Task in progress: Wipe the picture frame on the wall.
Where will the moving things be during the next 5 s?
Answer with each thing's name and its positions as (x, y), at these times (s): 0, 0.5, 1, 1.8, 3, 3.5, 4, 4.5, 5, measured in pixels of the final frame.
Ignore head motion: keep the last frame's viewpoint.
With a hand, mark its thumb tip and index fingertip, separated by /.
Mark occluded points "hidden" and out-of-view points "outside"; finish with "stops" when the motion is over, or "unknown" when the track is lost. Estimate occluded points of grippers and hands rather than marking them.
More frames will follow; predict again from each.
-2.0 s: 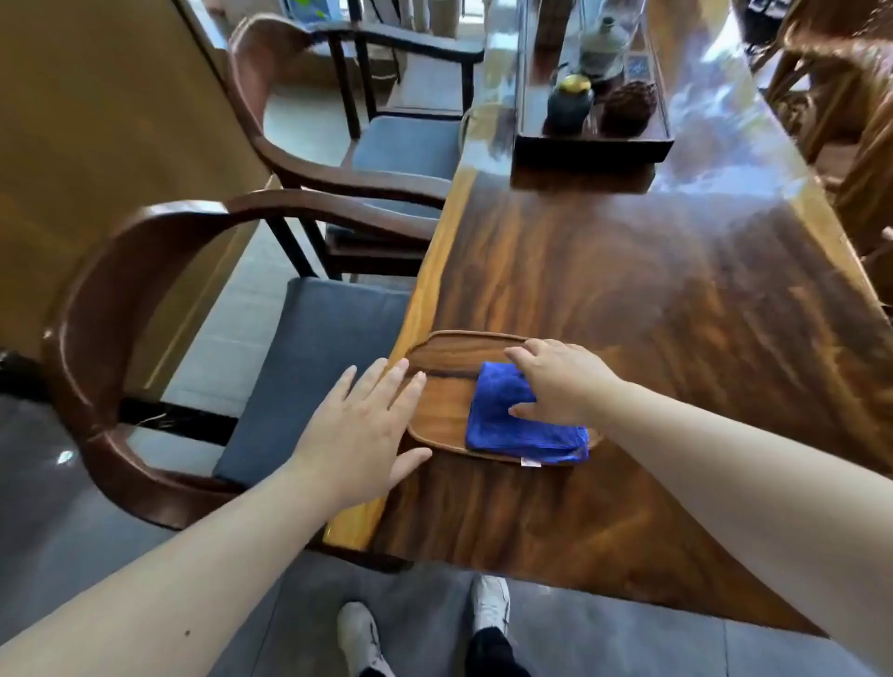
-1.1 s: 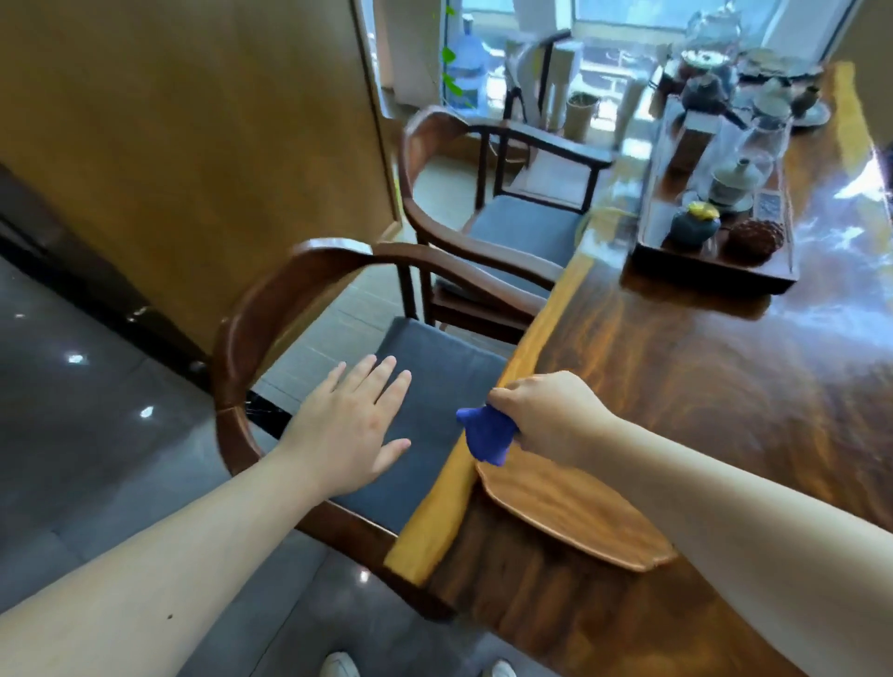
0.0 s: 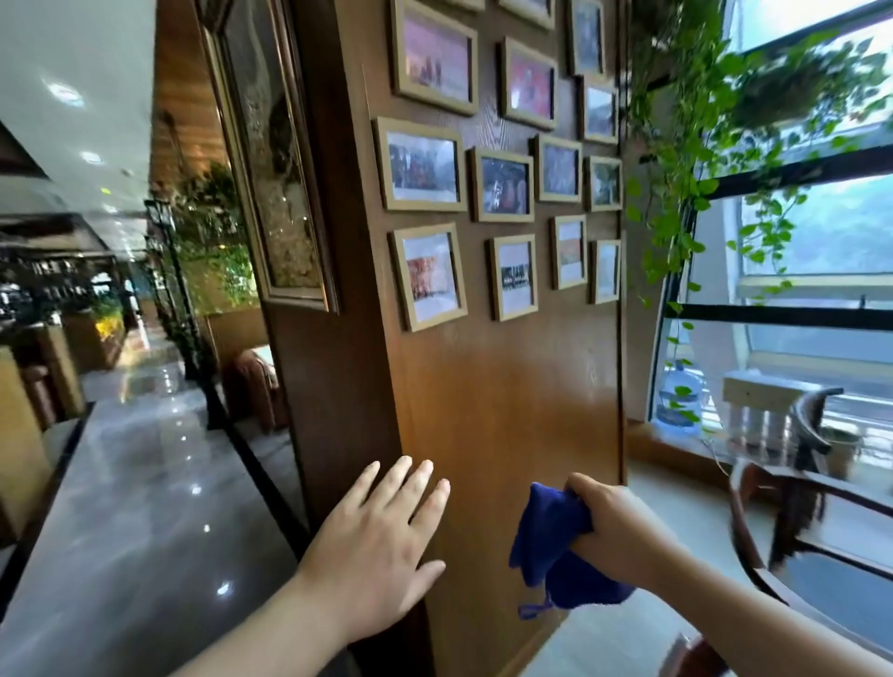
blue cloth: (562, 547) (493, 360) (482, 307) (433, 259) (442, 309) (443, 229) (415, 150) (420, 166) (409, 179)
left hand: (438, 587)/(432, 500) (404, 349)/(402, 304) (413, 303)/(412, 268) (415, 268)/(403, 235) (410, 267)/(404, 235) (411, 270)/(405, 234) (404, 207)/(384, 168) stops
right hand: (575, 535)/(569, 514) (493, 345)/(490, 340) (482, 286)/(483, 289) (427, 267)/(429, 249) (438, 312)/(430, 295) (442, 229)/(439, 210) (419, 161)/(425, 139) (428, 177)/(427, 152) (412, 186)/(413, 163)

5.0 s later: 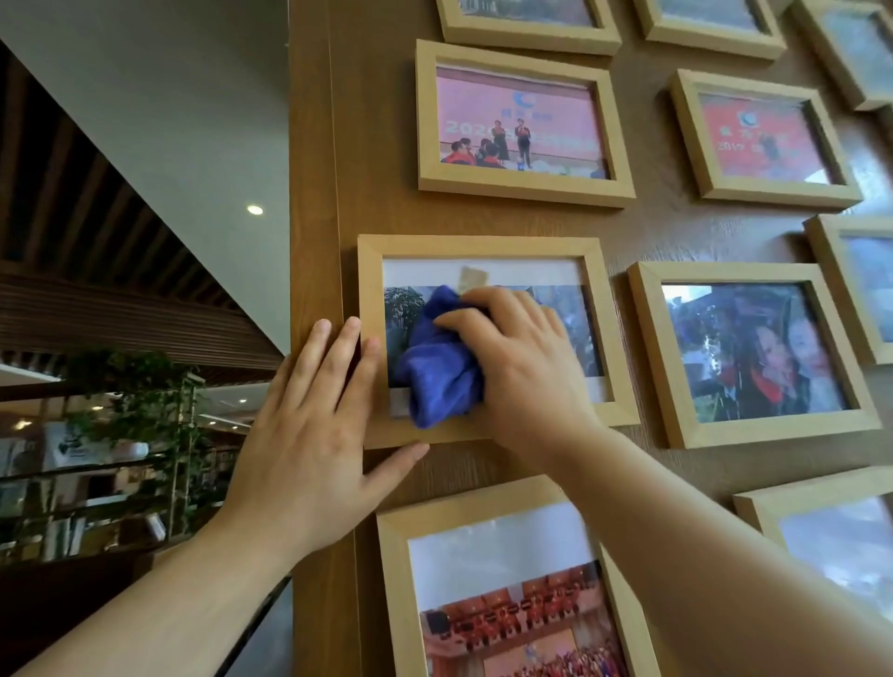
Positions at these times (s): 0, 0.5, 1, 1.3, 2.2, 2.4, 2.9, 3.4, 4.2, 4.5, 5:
blue cloth: (441, 359) (535, 344) (444, 372) (544, 321) (836, 537) (888, 551) (852, 590) outside outside outside outside
left hand: (422, 438)/(373, 341) (422, 439)/(370, 340) (419, 441)/(368, 342) (417, 440)/(364, 340) (765, 672)/(703, 532) (830, 661)/(754, 526) (831, 651)/(750, 516) outside/(756, 515) outside/(769, 525) outside/(771, 525) outside/(760, 516)
right hand: (451, 376)/(448, 320) (545, 364)/(538, 311) (461, 373)/(449, 334) (577, 326)/(558, 287) (830, 548)/(826, 489) (868, 563)/(872, 499) (843, 570)/(829, 517) outside outside (879, 619)/(850, 592) outside/(882, 670)

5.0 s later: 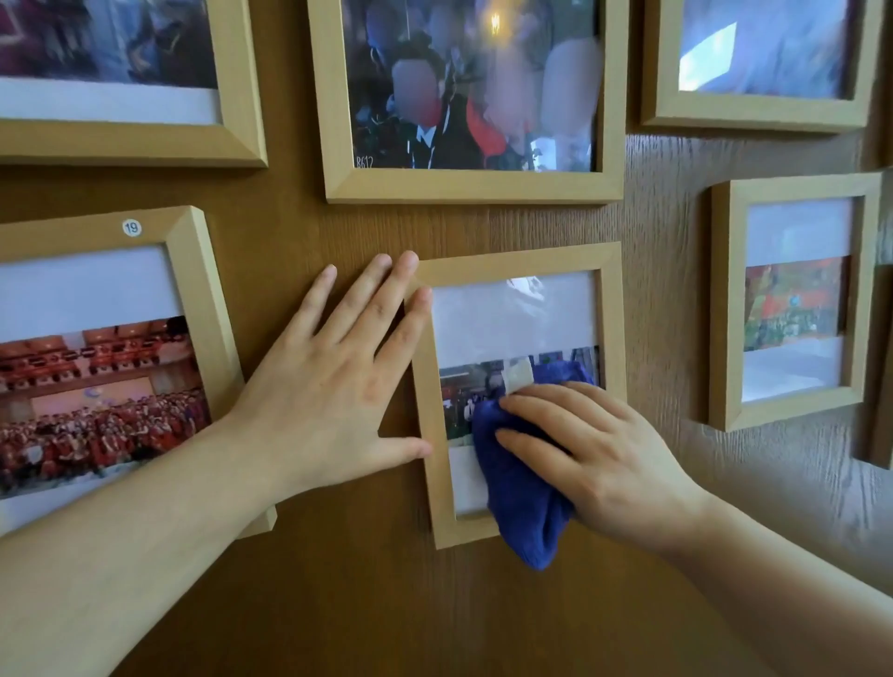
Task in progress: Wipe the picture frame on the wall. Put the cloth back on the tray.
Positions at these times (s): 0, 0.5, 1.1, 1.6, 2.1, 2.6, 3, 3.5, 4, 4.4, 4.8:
blue cloth: (526, 472) (490, 206) (460, 121) (403, 57) (532, 118) (423, 145) (452, 164) (466, 356) hidden hidden hidden
left hand: (435, 442)/(419, 284) (395, 245)/(358, 123) (383, 166)/(322, 57) (378, 166)/(324, 61) (382, 172)/(316, 65) (387, 188)/(314, 58) (360, 225)/(312, 87) (265, 368)/(260, 162) unknown
right hand: (525, 444)/(506, 424) (494, 177)/(491, 139) (479, 125)/(460, 40) (428, 55)/outside (540, 130)/(537, 62) (432, 144)/(414, 85) (451, 149)/(435, 85) (506, 342)/(441, 252) unknown

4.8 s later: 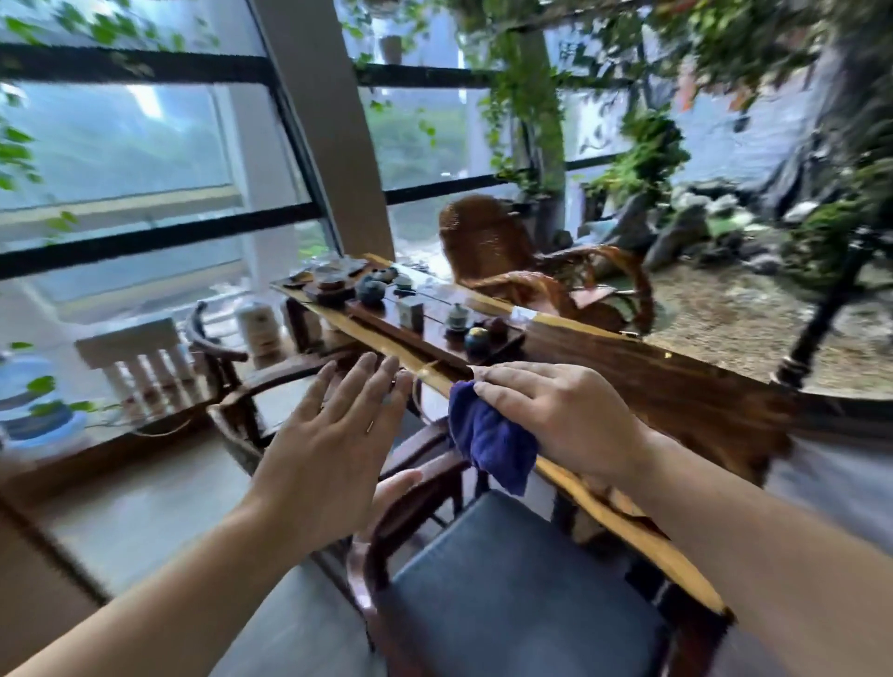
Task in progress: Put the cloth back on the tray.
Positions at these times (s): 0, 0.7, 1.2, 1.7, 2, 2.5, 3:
blue cloth: (491, 436) (798, 455) (707, 450) (670, 433) (651, 429) (637, 455) (638, 463)
left hand: (416, 470)/(391, 381) (728, 466)/(680, 402) (716, 485)/(661, 427) (653, 443)/(647, 424) (638, 438)/(628, 425) (616, 467)/(620, 457) (644, 479)/(636, 475)
right hand: (504, 408)/(485, 386) (807, 432)/(777, 421) (720, 443)/(698, 429) (677, 428)/(655, 419) (656, 416)/(644, 413) (663, 455)/(651, 454) (667, 469)/(652, 465)

